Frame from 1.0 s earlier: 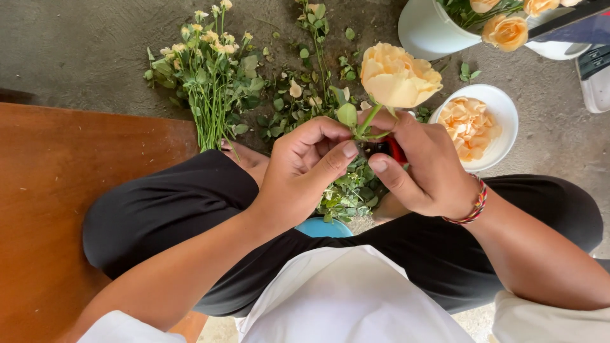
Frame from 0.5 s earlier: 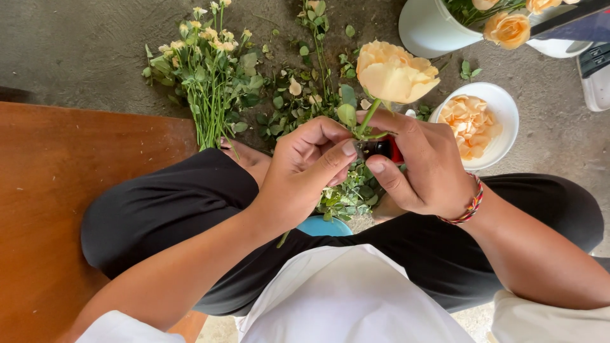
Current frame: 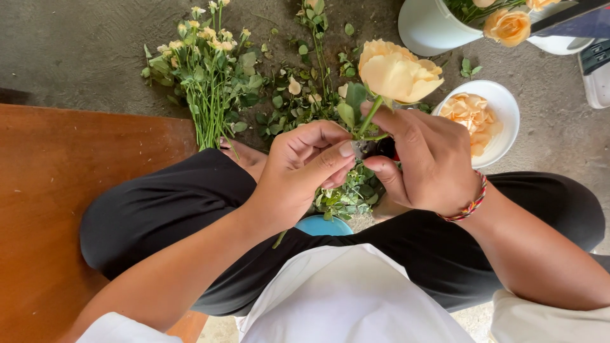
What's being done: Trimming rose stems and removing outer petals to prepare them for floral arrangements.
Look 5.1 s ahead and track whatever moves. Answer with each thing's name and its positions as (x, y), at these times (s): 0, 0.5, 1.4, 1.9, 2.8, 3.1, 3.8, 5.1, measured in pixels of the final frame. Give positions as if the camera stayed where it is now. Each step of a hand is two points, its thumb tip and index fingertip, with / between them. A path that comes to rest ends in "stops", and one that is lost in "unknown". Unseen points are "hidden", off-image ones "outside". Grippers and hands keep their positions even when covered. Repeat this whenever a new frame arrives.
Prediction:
peach rose with stem: (393, 81) (366, 63) (383, 115) (349, 141) (351, 118) stops
red-handled pruning shears: (379, 148) (404, 146) (459, 143) (463, 152) (451, 147) (432, 168) (427, 166) (406, 175)
left hand: (350, 151)/(349, 155) (331, 149)/(341, 154) (363, 150)/(349, 97) (343, 137)/(342, 124) (353, 148)/(354, 130) (354, 147)/(356, 131) (350, 143)/(353, 128) (355, 146)/(356, 128)
right hand: (371, 167)/(372, 111) (468, 86)/(494, 15) (386, 146)/(415, 108) (418, 119)/(412, 120) (384, 145)/(392, 129) (367, 156)/(382, 138) (371, 149)/(379, 143) (379, 137)/(373, 134)

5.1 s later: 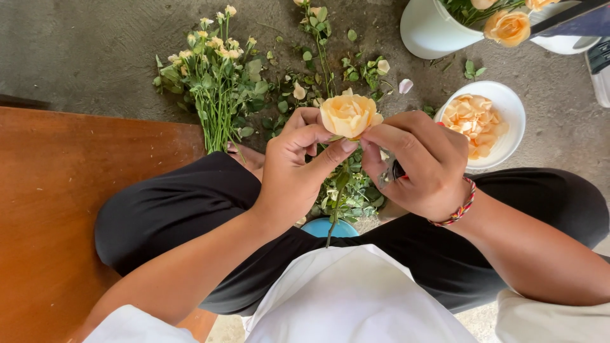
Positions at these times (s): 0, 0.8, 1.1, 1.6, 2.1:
peach rose with stem: (349, 117) (329, 97) (323, 97) (336, 113) (376, 106)
red-handled pruning shears: (400, 171) (453, 121) (506, 100) (436, 109) (425, 116)
left hand: (351, 144)/(353, 127) (331, 127)/(331, 106) (332, 129)/(325, 121) (339, 138)/(325, 135) (353, 151)/(337, 104)
right hand: (374, 134)/(368, 132) (431, 96)/(423, 105) (497, 102)/(501, 108) (398, 93)/(397, 91) (367, 130)/(380, 99)

